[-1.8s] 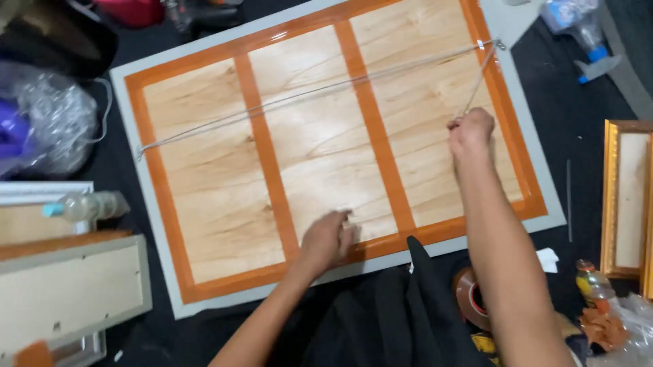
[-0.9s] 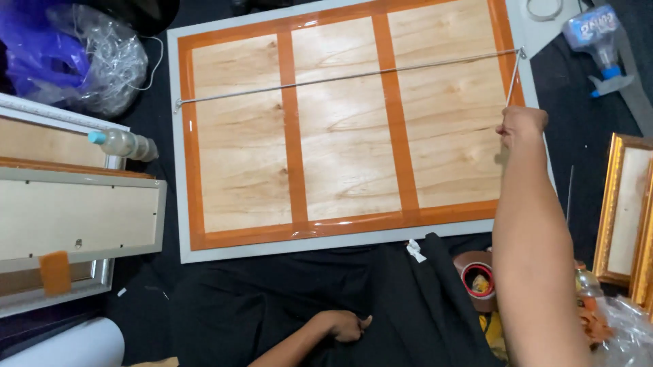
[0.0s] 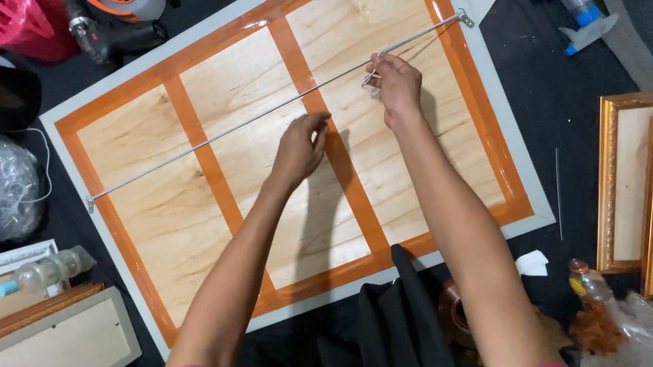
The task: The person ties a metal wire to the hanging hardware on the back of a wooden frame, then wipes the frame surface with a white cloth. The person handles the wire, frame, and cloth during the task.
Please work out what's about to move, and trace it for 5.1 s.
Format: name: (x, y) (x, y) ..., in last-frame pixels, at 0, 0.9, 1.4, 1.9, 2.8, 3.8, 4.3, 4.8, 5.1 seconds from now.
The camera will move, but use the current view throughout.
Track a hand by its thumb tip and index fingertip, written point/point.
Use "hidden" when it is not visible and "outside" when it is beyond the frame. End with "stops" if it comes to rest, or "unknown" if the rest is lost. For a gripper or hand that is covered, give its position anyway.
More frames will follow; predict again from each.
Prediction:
left hand: (323, 129)/(329, 117) (421, 34)/(406, 46) (407, 41)/(409, 44) (403, 40)/(418, 51) (418, 41)/(417, 52) (426, 30)/(428, 37) (411, 40)/(420, 43) (416, 37)/(418, 44) (425, 33)/(413, 30)
right hand: (373, 59)/(371, 57) (348, 103)/(350, 109) (352, 102)/(359, 107) (439, 112)/(434, 116) outside/(463, 15) (404, 111)/(406, 119) outside unknown

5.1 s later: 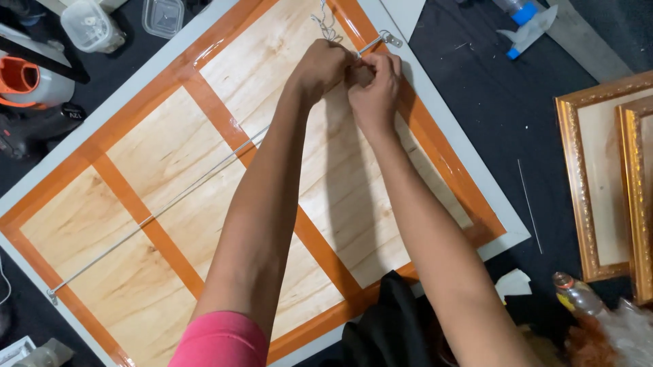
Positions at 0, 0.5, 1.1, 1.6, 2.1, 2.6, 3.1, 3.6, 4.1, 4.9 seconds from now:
left hand: (353, 64)/(338, 64) (346, 59)/(329, 58) (353, 57)/(356, 67) (355, 54)/(358, 52) (348, 67)/(354, 64) (351, 61)/(353, 61) (350, 60)/(356, 54) (365, 60)/(363, 60) (356, 60)/(354, 58) (371, 65)/(367, 59)
right hand: (355, 68)/(362, 64) (361, 65)/(354, 58) (371, 67)/(365, 73) (385, 16)/(383, 26) outside (371, 63)/(365, 55) (384, 57)/(378, 64) (363, 3)/(370, 5) (372, 56)/(371, 51) (404, 17)/(398, 19)

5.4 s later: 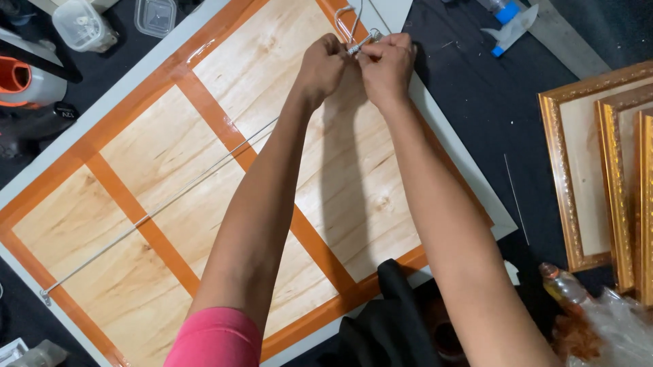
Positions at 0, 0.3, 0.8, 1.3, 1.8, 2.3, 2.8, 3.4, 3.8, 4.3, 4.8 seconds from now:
left hand: (341, 60)/(342, 56) (338, 62)/(350, 57) (356, 66)/(357, 55) (346, 59)/(341, 57) (346, 63)/(348, 62) (358, 69)/(360, 59) (344, 51)/(342, 49) (344, 52)/(336, 51) (351, 62)/(360, 40) (348, 65)/(355, 54) (342, 51)/(337, 48)
right hand: (362, 53)/(359, 52) (378, 54)/(384, 60) outside (365, 54)/(368, 55) (380, 28)/(376, 37) (360, 18)/(376, 16) (375, 40)/(367, 33) (377, 49)/(377, 54) (383, 27)/(386, 23) (382, 41)/(367, 29) (375, 37)/(369, 35)

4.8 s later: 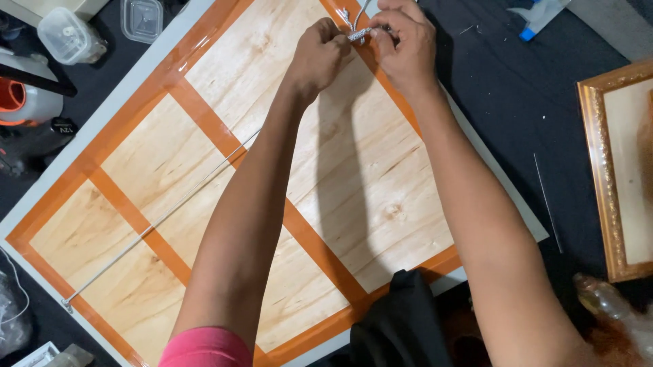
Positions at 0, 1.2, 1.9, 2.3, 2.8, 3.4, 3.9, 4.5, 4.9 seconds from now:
right hand: (376, 28)/(369, 26) (382, 43)/(375, 24) (373, 41)/(377, 35) (373, 40)/(373, 31) (375, 37)/(376, 38) (378, 37)/(374, 34) (379, 38)/(374, 39) (375, 42)/(381, 46) (382, 47)/(381, 54)

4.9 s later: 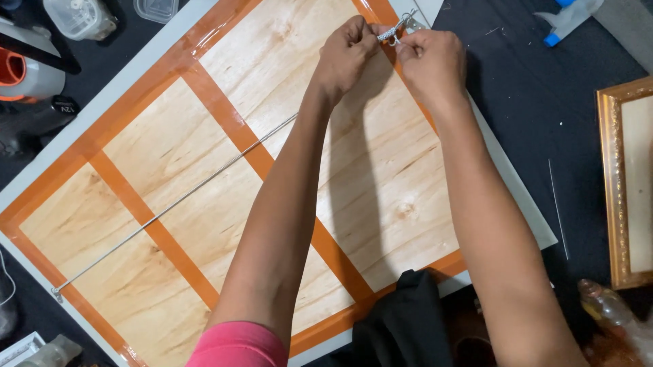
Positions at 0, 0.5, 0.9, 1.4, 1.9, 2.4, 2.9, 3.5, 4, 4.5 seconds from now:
silver-white hanging wire: (241, 154) (240, 155) (238, 156) (238, 156) (230, 163) (230, 166) (225, 166) stops
left hand: (372, 41)/(358, 48) (371, 41)/(358, 45) (370, 40)/(353, 45) (373, 43)/(367, 51) (381, 60)/(383, 45) (383, 59)/(383, 43) (382, 64)/(386, 47) (386, 64)/(384, 46) (391, 65)/(388, 51) (391, 60)/(391, 53)
right hand: (402, 44)/(401, 51) (400, 39)/(395, 34) (411, 29)/(408, 36) (403, 45)/(399, 55) (400, 30)/(400, 34) (403, 32)/(405, 36) (410, 43)/(408, 50) (394, 28)/(393, 33) (407, 34)/(405, 33) (407, 33)/(405, 32)

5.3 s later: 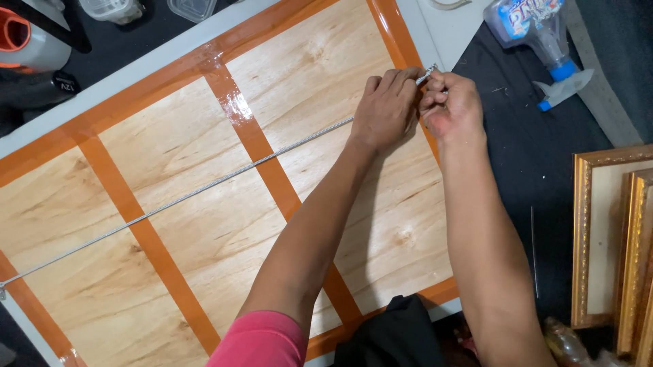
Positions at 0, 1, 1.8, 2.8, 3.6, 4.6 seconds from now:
right hand: (433, 75)/(438, 74) (421, 75)/(422, 70) (437, 76)/(434, 75) (428, 72)/(431, 76) (421, 76)/(423, 72) (429, 83)/(424, 77)

